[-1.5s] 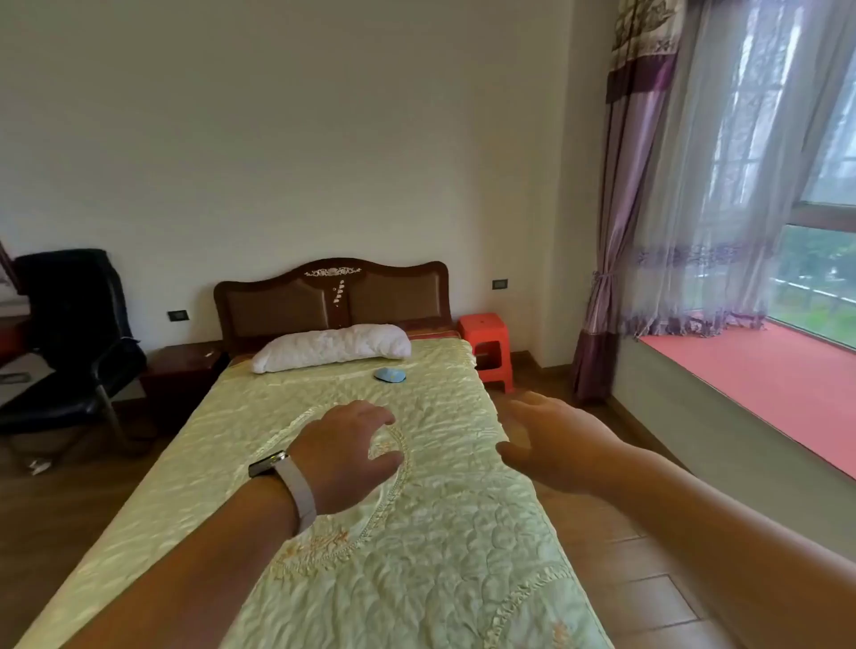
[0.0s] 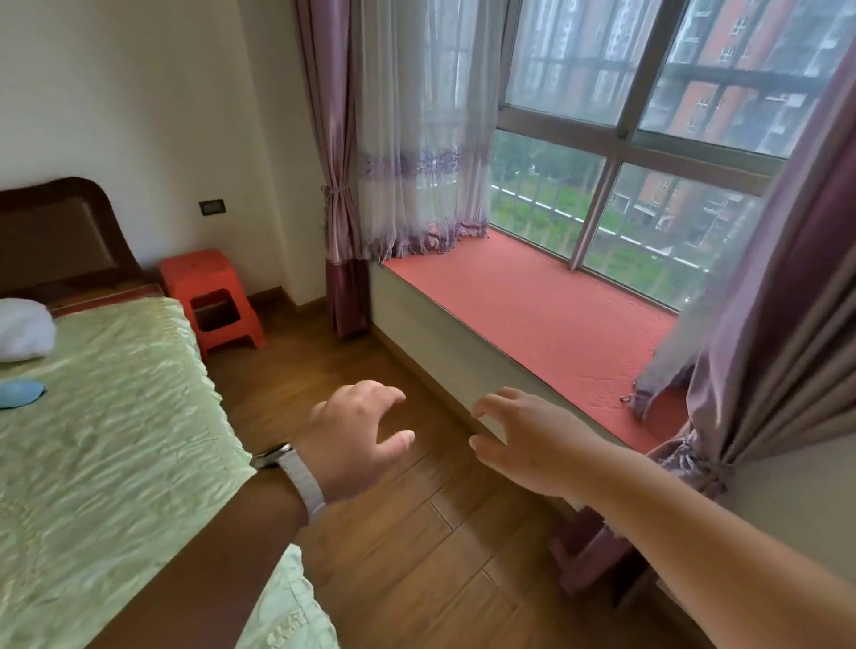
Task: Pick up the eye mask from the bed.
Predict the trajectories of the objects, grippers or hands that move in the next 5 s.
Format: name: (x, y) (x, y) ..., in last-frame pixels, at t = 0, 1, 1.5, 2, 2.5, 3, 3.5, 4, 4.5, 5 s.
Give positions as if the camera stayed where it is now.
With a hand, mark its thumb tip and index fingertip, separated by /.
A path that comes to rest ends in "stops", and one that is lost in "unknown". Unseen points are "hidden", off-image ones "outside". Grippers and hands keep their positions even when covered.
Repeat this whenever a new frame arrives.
left hand: (412, 426)/(405, 389) (366, 267)/(353, 258) (262, 240)/(251, 236) (187, 205)/(177, 201) (155, 177)/(140, 174) (84, 185)/(63, 186) outside outside outside (6, 355)/outside
right hand: (465, 434)/(465, 409) (395, 263)/(386, 257) (290, 229)/(286, 227) (213, 195)/(208, 193) (175, 168)/(165, 168) (111, 175)/(97, 177) (22, 195)/(7, 198) outside outside outside

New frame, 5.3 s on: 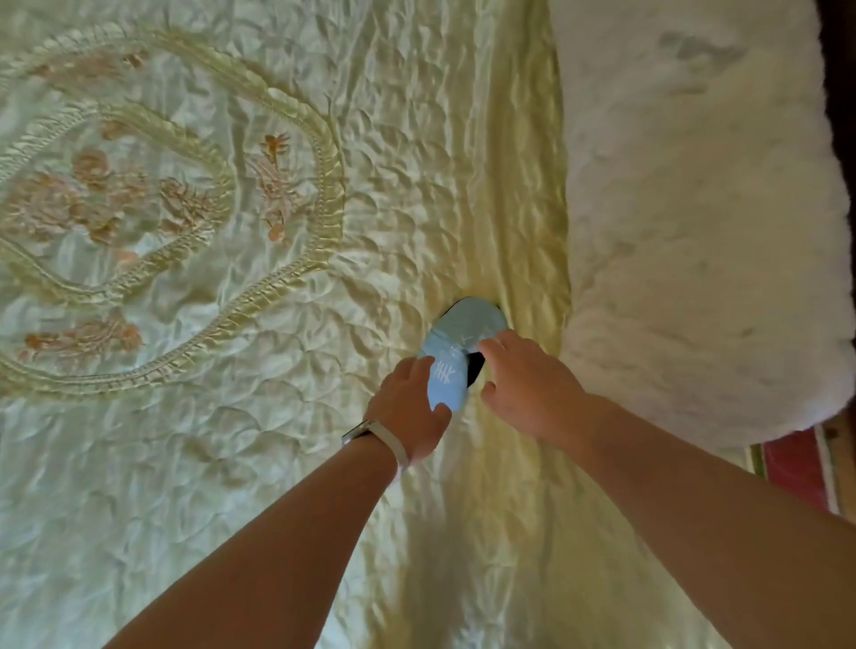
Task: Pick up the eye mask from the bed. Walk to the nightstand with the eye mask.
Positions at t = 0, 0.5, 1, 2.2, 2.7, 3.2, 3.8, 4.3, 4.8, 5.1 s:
light blue eye mask: (457, 348) (456, 347) (447, 336) (357, 393) hidden hidden hidden hidden hidden hidden
left hand: (443, 401)/(428, 354) (467, 403)/(439, 345) (428, 364)/(433, 334) (253, 312)/(378, 295) unknown
right hand: (490, 379)/(479, 344) (487, 347)/(463, 309) (475, 339)/(479, 340) (426, 305)/(380, 280) unknown

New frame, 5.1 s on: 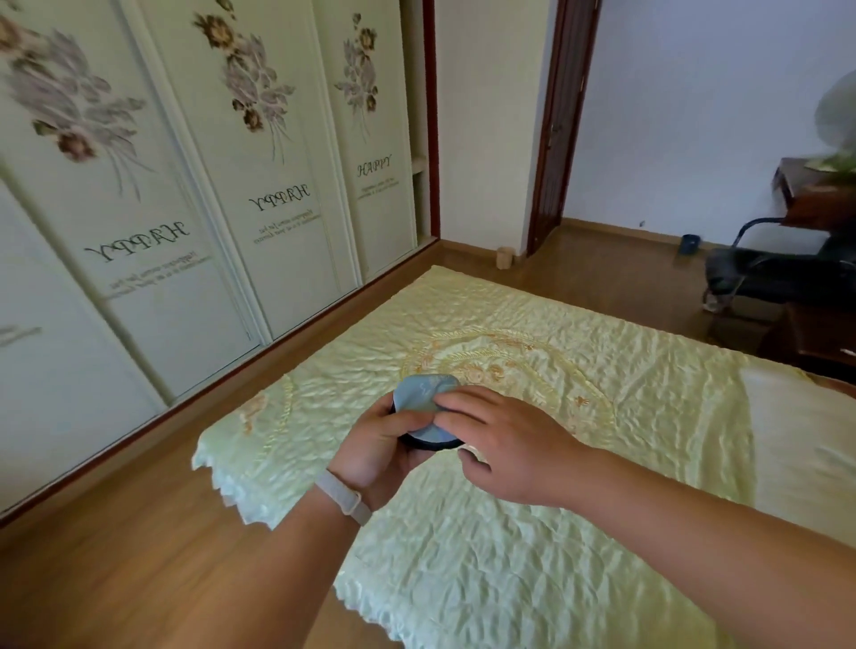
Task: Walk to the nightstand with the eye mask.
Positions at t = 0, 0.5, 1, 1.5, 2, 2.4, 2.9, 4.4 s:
light blue eye mask: (428, 408) (145, 417) (59, 374) (21, 301) outside outside outside (181, 187)
left hand: (436, 418)/(442, 395) (147, 426)/(165, 401) (59, 378)/(73, 360) (21, 303)/(28, 292) outside outside outside (181, 188)/(192, 187)
right hand: (463, 447)/(436, 413) (181, 437)/(155, 421) (101, 387)/(73, 378) (57, 309)/(30, 302) (2, 305)/outside outside (9, 268)/outside (172, 194)/(175, 186)

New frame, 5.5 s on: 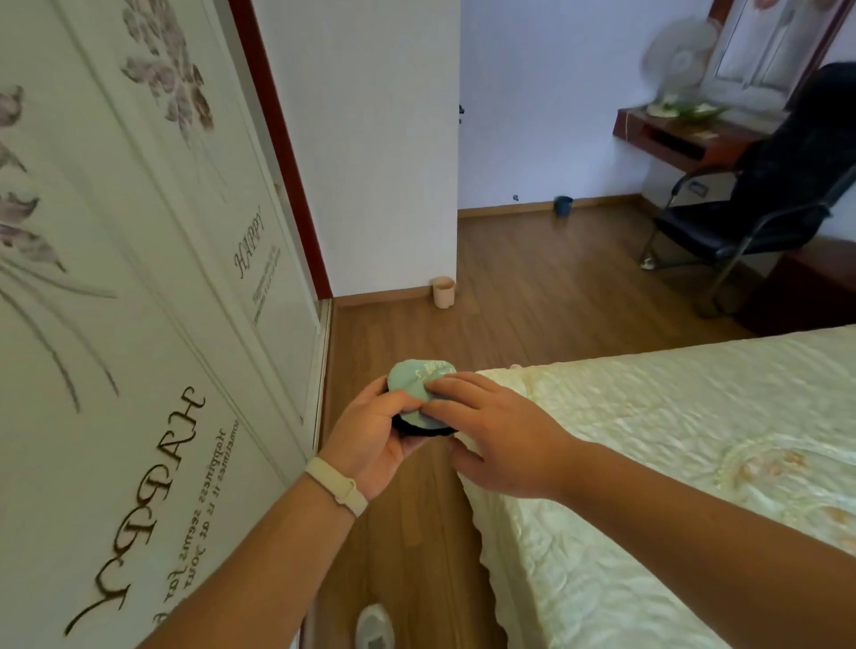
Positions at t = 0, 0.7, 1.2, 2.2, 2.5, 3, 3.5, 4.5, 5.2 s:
light blue eye mask: (421, 393) (375, 240) (405, 200) (460, 134) (489, 124) (564, 127) (640, 120) (754, 120) outside
left hand: (420, 400)/(429, 374) (371, 248)/(384, 232) (402, 206)/(410, 196) (456, 137)/(466, 131) (484, 126)/(497, 123) (560, 128)/(571, 129) (635, 120)/(648, 117) (747, 121)/(762, 118) outside
right hand: (448, 442)/(420, 405) (386, 264)/(371, 245) (412, 217)/(402, 199) (460, 150)/(457, 136) (488, 138)/(486, 124) (562, 139)/(560, 125) (636, 136)/(637, 119) (746, 131)/(750, 118) outside

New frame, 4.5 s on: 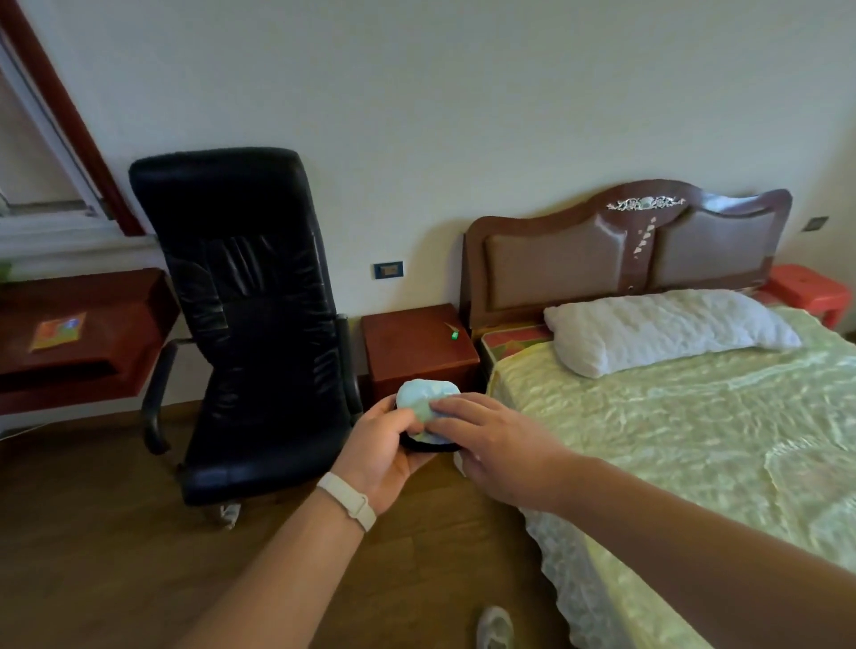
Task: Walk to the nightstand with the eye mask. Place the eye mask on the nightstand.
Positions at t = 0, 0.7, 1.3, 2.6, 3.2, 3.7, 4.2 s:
light blue eye mask: (428, 412) (465, 271) (420, 241) (395, 260) (387, 298) (383, 317) (383, 318)
left hand: (421, 426)/(435, 395) (461, 277)/(465, 265) (416, 246)/(422, 240) (390, 260)/(391, 259) (385, 298)/(384, 297) (379, 319)/(375, 317) (380, 321)/(378, 319)
right hand: (459, 449)/(424, 418) (483, 290)/(462, 271) (433, 252)/(416, 239) (401, 263)/(399, 257) (393, 300)/(392, 296) (389, 317)/(388, 315) (390, 322)/(386, 319)

